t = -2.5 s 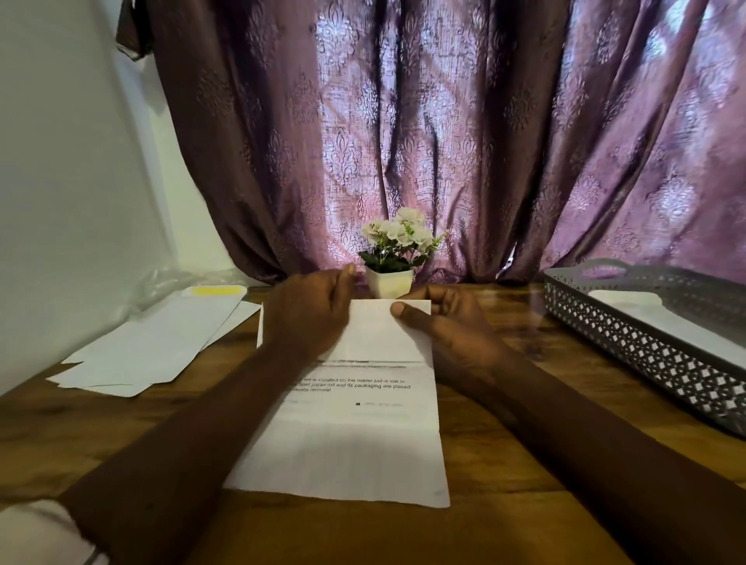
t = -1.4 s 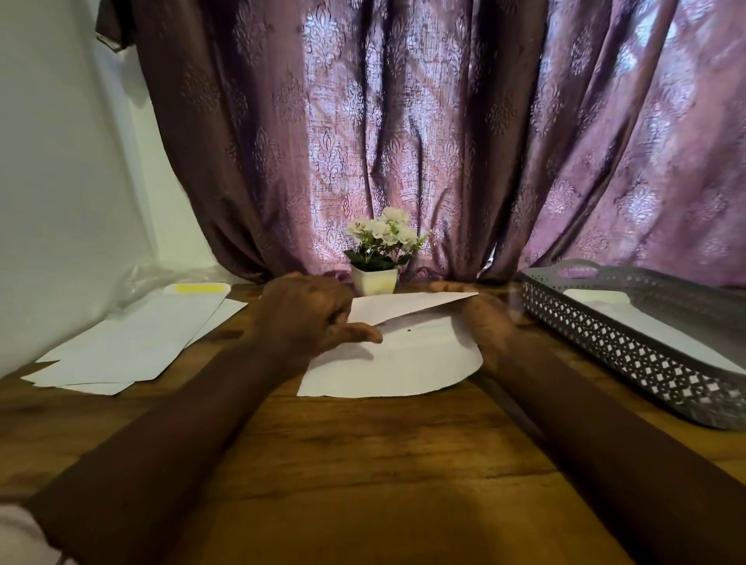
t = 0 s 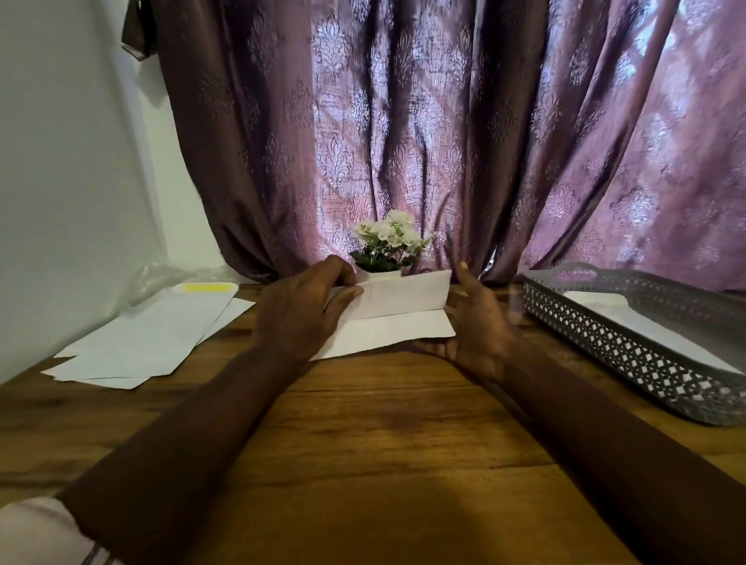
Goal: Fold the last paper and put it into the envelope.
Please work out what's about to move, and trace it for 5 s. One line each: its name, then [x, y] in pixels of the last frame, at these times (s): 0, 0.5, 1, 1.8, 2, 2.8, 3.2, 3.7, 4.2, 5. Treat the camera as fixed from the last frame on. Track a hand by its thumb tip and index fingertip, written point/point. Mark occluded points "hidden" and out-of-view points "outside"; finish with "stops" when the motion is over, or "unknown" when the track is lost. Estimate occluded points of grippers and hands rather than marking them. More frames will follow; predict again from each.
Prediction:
white printed sheet of paper: [385, 315] [384, 325] [353, 352] [319, 363] [320, 364] [360, 358] [369, 354] [310, 334] [348, 370] [345, 362]
white envelope with yellow flap strip: [163, 331] [163, 331] [163, 331] [208, 306] [216, 276] [440, 325] [458, 323] [412, 333] [415, 329] [413, 322]
left hand: [357, 286]/[348, 282] [386, 320]/[378, 298] [346, 322]/[322, 342] [212, 328]/[188, 311] [203, 299]/[185, 290] [372, 310]/[379, 300] [381, 354]/[361, 342] [309, 299]/[309, 286] [379, 361]/[377, 356] [353, 340]/[356, 340]
right hand: [456, 268]/[420, 290] [410, 326]/[410, 299] [412, 320]/[407, 291] [345, 359]/[338, 346] [348, 351]/[341, 343] [450, 304]/[431, 299] [461, 334]/[496, 272] [393, 354]/[407, 330] [395, 344]/[404, 334] [399, 356]/[402, 357]

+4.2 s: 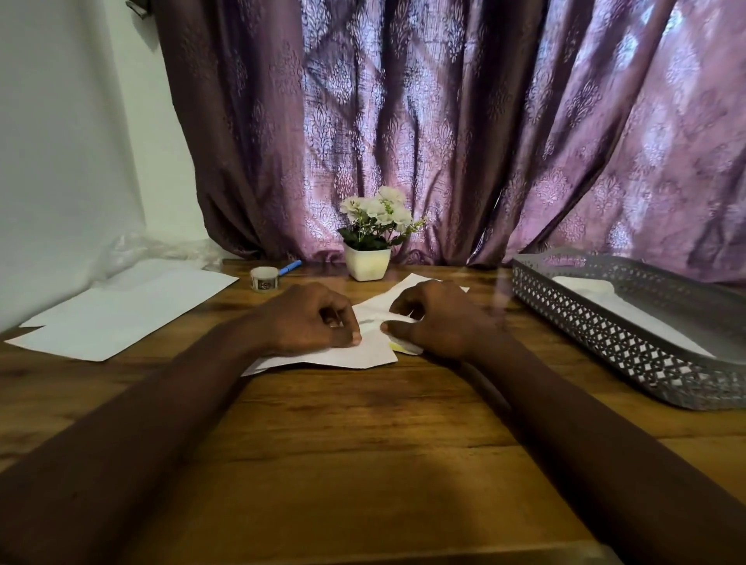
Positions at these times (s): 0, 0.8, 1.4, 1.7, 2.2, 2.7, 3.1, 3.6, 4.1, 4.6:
white printed sheet of paper: [332, 350] [331, 341] [322, 344] [335, 332] [344, 321] [343, 319] [341, 309] hidden hidden hidden
white envelope with yellow flap strip: [402, 309] [402, 300] [403, 311] [420, 305] [422, 301] [417, 303] [416, 312] [422, 323] stops
left hand: [365, 341]/[364, 336] [339, 320]/[342, 319] [355, 302]/[346, 286] [348, 309]/[328, 291] [349, 308]/[329, 291] [335, 317]/[323, 298] [340, 295]/[337, 292] [320, 323]/[339, 285] [313, 327]/[343, 307] [340, 337]/[347, 309]
right hand: [382, 325]/[392, 315] [385, 336]/[389, 338] [378, 323]/[379, 328] [400, 300]/[408, 308] [363, 321]/[376, 327] [355, 320]/[367, 325] [340, 329]/[349, 332] [361, 321]/[362, 309] [365, 319]/[370, 317] [348, 344]/[348, 317]

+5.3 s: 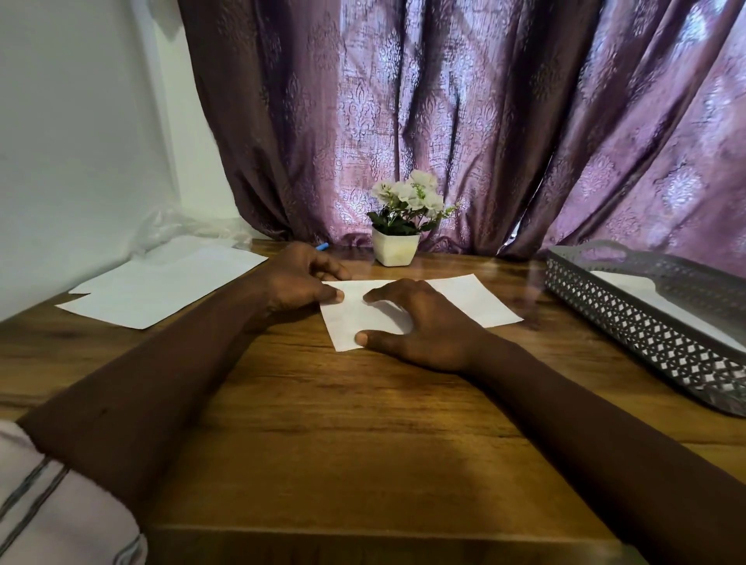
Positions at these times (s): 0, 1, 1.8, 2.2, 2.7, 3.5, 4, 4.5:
white envelope with yellow flap strip: [425, 305] [361, 307] stops
small roll of printed tape: [293, 257] [293, 257] [301, 257] [374, 264] [403, 269] [407, 288] [406, 295] [403, 296]
left hand: [345, 303]/[348, 283] [394, 313]/[398, 292] [310, 271]/[297, 258] [359, 283]/[363, 270] [378, 280]/[381, 261] [398, 297]/[400, 277] [397, 307]/[402, 285] [397, 299]/[398, 293]
right hand: [358, 334]/[364, 296] [395, 311]/[400, 292] [380, 308]/[397, 292] [372, 286]/[379, 249] [401, 298]/[407, 258] [411, 277]/[395, 260] [405, 283]/[389, 272] [406, 284]/[386, 277]

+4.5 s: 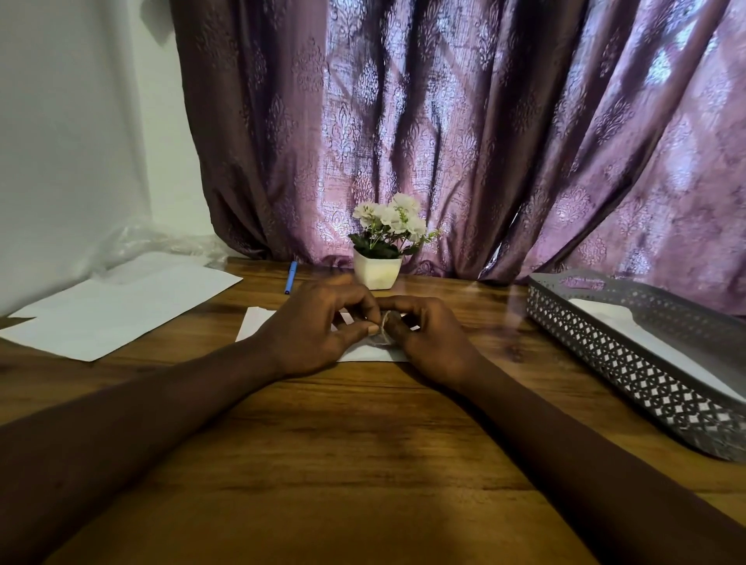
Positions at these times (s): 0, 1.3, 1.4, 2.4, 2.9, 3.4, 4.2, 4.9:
small roll of printed tape: [384, 327] [340, 295] [346, 295] [333, 288] stops
small stamp-like piece of tape: hidden [353, 274] [358, 274] [417, 285] [418, 313] [414, 317] stops
left hand: [377, 330]/[378, 323] [327, 289]/[335, 281] [333, 289]/[338, 281] [371, 332]/[377, 316] [377, 348]/[389, 333] stops
right hand: [387, 313]/[367, 305] [362, 280]/[359, 281] [345, 283]/[346, 283] [428, 284]/[418, 277] [417, 306]/[414, 301] [417, 309]/[413, 312] [412, 314]/[421, 318] [426, 310]/[429, 312]

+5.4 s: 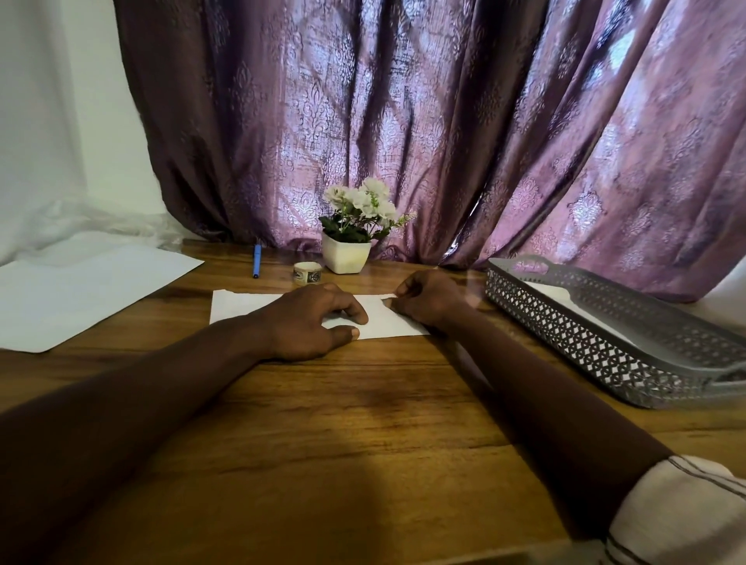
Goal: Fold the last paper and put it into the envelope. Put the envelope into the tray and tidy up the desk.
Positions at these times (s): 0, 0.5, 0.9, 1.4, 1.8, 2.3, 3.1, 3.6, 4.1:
white envelope with yellow flap strip: [317, 315] [317, 315] [327, 319] [487, 277] [606, 305] [584, 306] [558, 306] stops
small roll of printed tape: [307, 273] [307, 273] [307, 273] [307, 273] [307, 273] [307, 273] [300, 258] [311, 246] [559, 341]
blue pen: [256, 260] [256, 260] [256, 260] [256, 260] [256, 260] [256, 260] [255, 247] [254, 240] [477, 289]
left hand: [358, 333]/[369, 318] [354, 320]/[323, 287] [359, 335]/[342, 272] [468, 382]/[474, 309] [470, 390]/[458, 347] [456, 369]/[435, 338] [282, 278]/[252, 256] [257, 254]/[240, 258] [477, 325]/[472, 305]
right hand: [385, 302]/[398, 298] [397, 274]/[397, 279] [347, 320]/[359, 287] [559, 267]/[562, 260] [653, 308]/[660, 306] [525, 272]/[521, 261] [292, 263]/[306, 259] [298, 245]/[311, 253] [536, 354]/[547, 343]

